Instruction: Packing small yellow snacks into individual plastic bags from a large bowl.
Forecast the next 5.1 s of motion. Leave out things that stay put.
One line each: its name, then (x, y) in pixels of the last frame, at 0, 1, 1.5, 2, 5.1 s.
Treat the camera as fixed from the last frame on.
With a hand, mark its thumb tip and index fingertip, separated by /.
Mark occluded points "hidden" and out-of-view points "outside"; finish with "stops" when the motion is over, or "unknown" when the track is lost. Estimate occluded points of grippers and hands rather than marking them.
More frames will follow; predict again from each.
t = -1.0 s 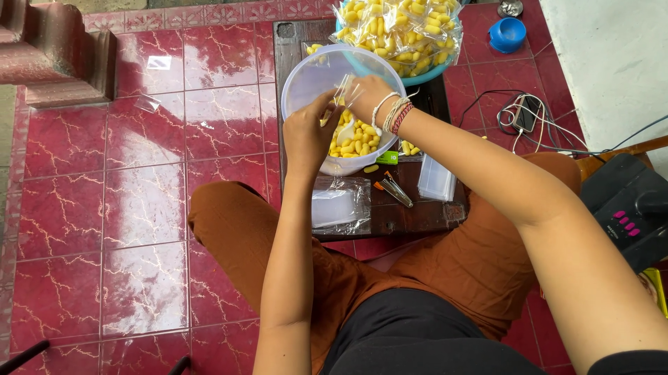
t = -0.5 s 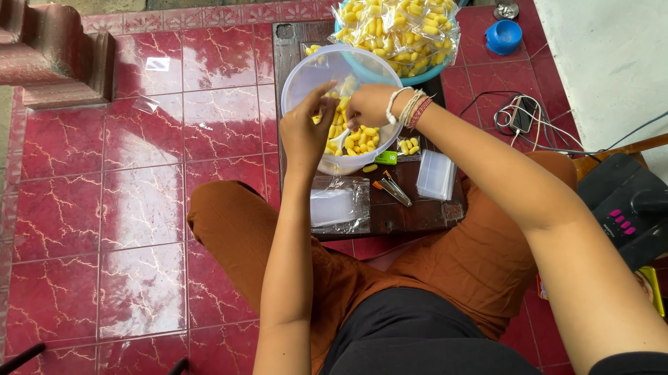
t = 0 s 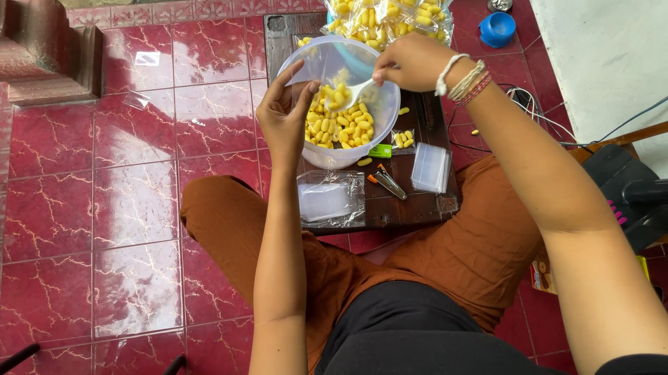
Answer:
white plastic spoon: (349, 97) (360, 40) (346, 48) (337, 25) (371, 33)
spoonful of yellow snacks: (336, 96) (344, 37) (333, 52) (312, 61) (306, 63)
left hand: (318, 87)/(299, 62) (328, 95)/(315, 69) (329, 94)/(312, 67) (320, 88)/(302, 64) (314, 89)/(296, 67)
right hand: (381, 74)/(379, 76) (403, 23)/(406, 26) (385, 28)/(392, 23) (402, 28)/(401, 29) (389, 55)/(382, 40)

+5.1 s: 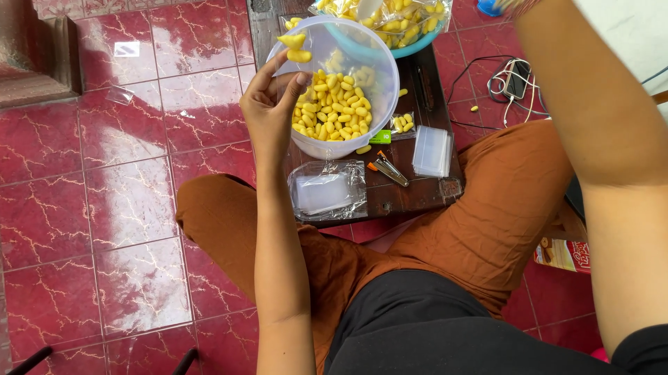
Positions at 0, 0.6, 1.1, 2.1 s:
white plastic spoon: (367, 8) (334, 110) (342, 125) (360, 22)
right hand: (387, 30)/(379, 12) (343, 84)/(347, 86) (348, 118)/(345, 118) (387, 7)/(383, 2)

